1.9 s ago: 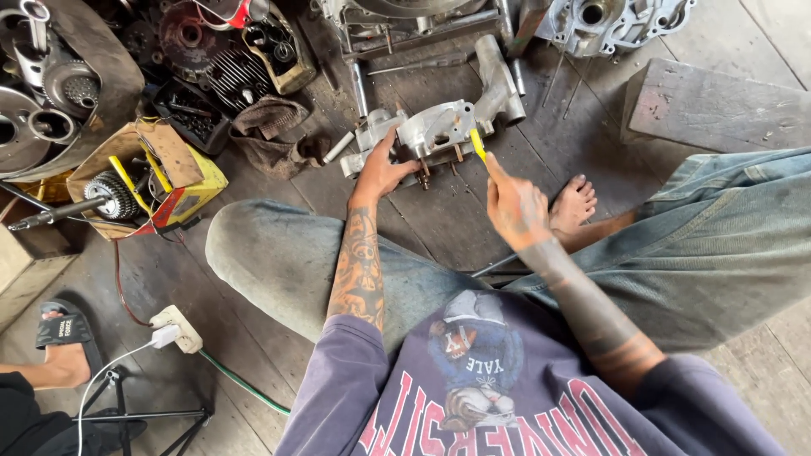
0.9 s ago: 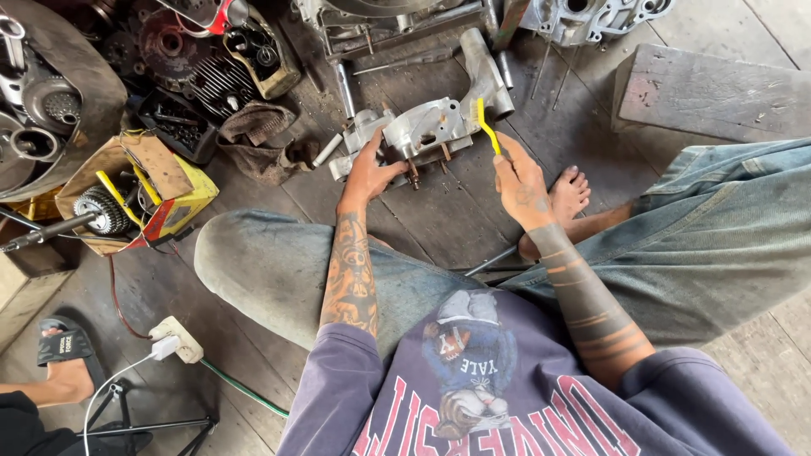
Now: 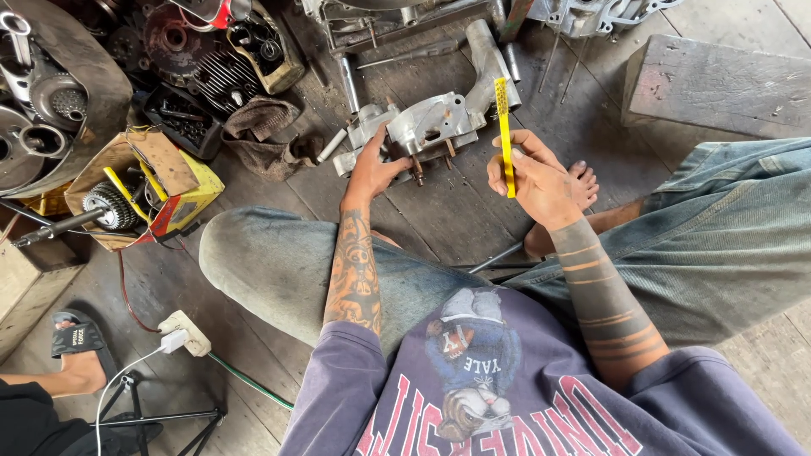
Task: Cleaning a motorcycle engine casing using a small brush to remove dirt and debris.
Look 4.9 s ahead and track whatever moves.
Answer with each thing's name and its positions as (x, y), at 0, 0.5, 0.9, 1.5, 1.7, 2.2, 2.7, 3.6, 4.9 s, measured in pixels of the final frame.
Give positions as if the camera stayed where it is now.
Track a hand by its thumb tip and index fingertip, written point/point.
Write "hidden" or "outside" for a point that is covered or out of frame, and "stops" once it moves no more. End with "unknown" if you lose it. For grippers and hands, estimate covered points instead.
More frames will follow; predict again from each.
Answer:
small yellow wire brush: (506, 138) (519, 137) (530, 139) (528, 150) (524, 155) (484, 187) (487, 181) (498, 163) (522, 150)
left hand: (419, 158)/(390, 120) (421, 159)/(391, 120) (420, 159)/(389, 120) (411, 159)/(382, 122) (410, 149)/(387, 111) (479, 197)/(462, 144) (465, 182)/(454, 159) (452, 173)/(449, 174) (503, 152)/(490, 130)
right hand: (515, 154)/(498, 141) (528, 159)/(507, 142) (538, 166)/(517, 153) (536, 176)/(512, 174) (533, 181)/(510, 179) (504, 194)/(482, 192) (511, 190)/(485, 186) (521, 176)/(506, 166) (541, 168)/(530, 148)

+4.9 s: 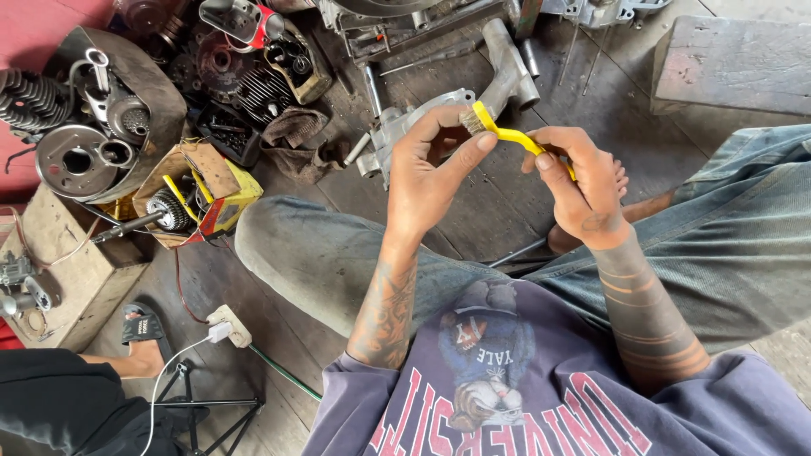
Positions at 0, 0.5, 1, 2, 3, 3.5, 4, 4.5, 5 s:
small yellow wire brush: (523, 141) (529, 146) (536, 151) (562, 106) (519, 116) (525, 130) (493, 165) (495, 151) (496, 145)
left hand: (496, 142)/(485, 121) (483, 141)/(478, 129) (501, 161)/(489, 121) (430, 184)/(408, 139) (424, 177)/(407, 149) (426, 175)/(403, 132) (444, 167)/(427, 116) stops
right hand: (543, 158)/(531, 138) (551, 156)/(540, 139) (552, 171)/(547, 147) (563, 110)/(565, 113) (521, 120)/(530, 113) (532, 141)/(524, 128) (491, 161)/(488, 145) (498, 145)/(498, 128) (499, 138)/(500, 121)

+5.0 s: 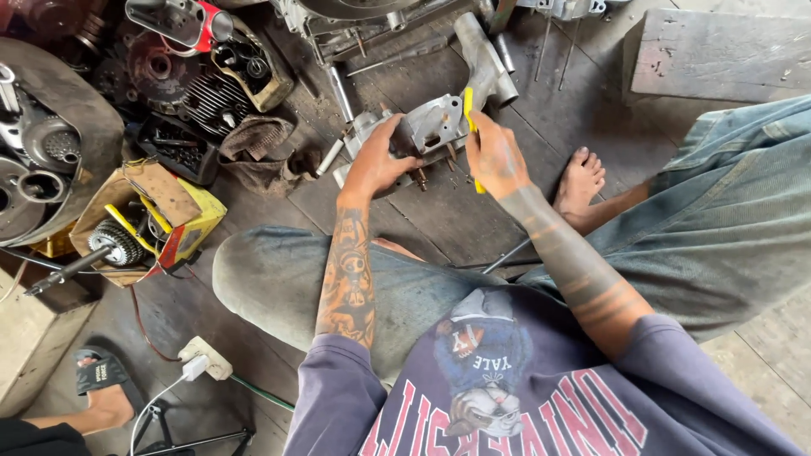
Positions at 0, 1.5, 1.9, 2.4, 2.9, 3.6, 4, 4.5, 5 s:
small yellow wire brush: (474, 139) (512, 165) (504, 159) (485, 153) (480, 136) (471, 159) (476, 165) (475, 164) (491, 162)
right hand: (477, 132)/(476, 114) (525, 166)/(502, 141) (509, 154)/(498, 134) (489, 159)/(484, 138) (485, 137)/(478, 119) (476, 158)/(471, 142) (478, 165)/(471, 151) (477, 165)/(470, 152) (492, 160)/(484, 146)

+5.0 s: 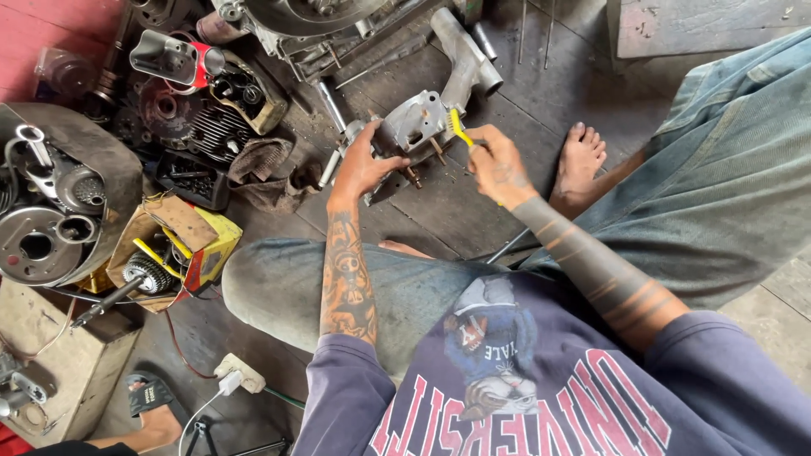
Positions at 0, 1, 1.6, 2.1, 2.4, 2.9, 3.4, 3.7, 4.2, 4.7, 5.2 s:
small yellow wire brush: (475, 151) (461, 166) (473, 156) (473, 160) (468, 164) (463, 142) (458, 165) (458, 162) (458, 139) (456, 162) (458, 148)
right hand: (475, 149)/(466, 136) (463, 167)/(451, 153) (473, 152)/(459, 139) (473, 159)/(462, 145) (470, 166)/(458, 155) (465, 141)/(456, 127) (461, 166)/(455, 151) (459, 162)/(452, 150) (462, 137)/(455, 124) (458, 162)/(451, 147) (459, 142)/(452, 129)

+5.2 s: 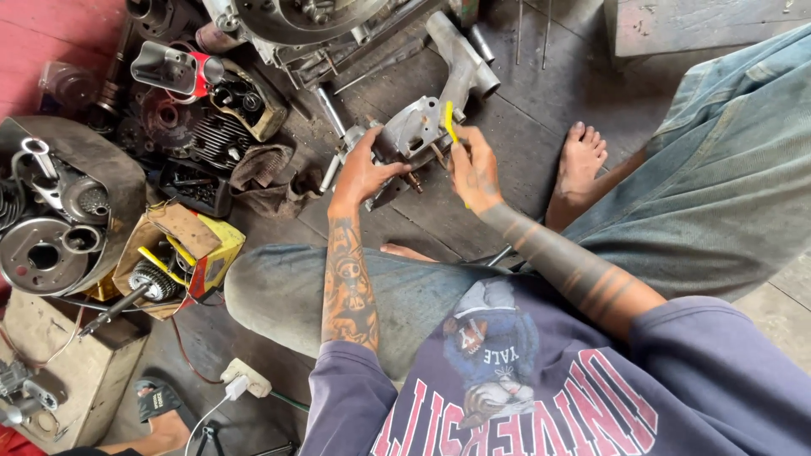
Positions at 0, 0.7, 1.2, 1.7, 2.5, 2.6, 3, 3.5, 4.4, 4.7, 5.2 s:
small yellow wire brush: (457, 151) (454, 156) (453, 172) (454, 160) (453, 171) (453, 157) (453, 165) (454, 153) (456, 162) (452, 165) (466, 149)
right hand: (458, 145)/(451, 132) (454, 146)/(450, 135) (451, 166)/(447, 153) (453, 153)/(448, 139) (452, 159)/(449, 149) (452, 145)/(449, 134) (453, 155)/(450, 144) (455, 142)/(451, 131) (454, 151)/(451, 141) (452, 156)/(449, 146) (461, 149)/(459, 139)

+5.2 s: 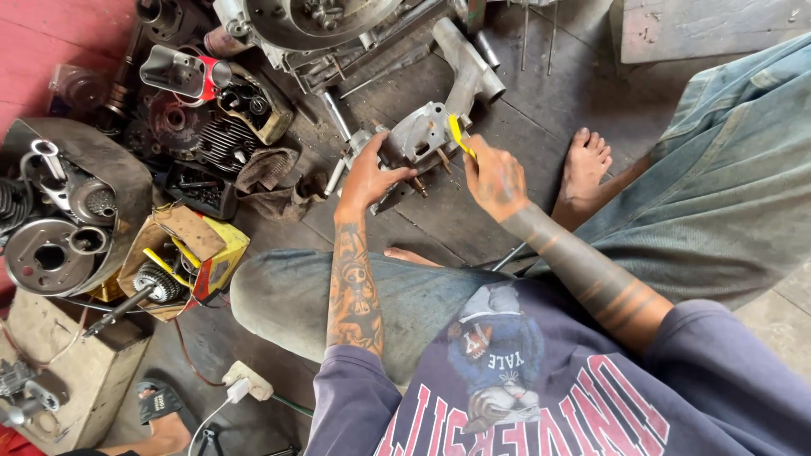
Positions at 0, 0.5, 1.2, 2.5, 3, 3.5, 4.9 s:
small yellow wire brush: (474, 158) (470, 147) (461, 156) (454, 158) (458, 146) (462, 153) (463, 167)
right hand: (468, 158)/(467, 148) (470, 140)/(465, 140) (454, 154)/(458, 152) (450, 164)/(452, 162) (454, 140)/(444, 131) (455, 141)/(446, 131) (458, 156)/(451, 147)

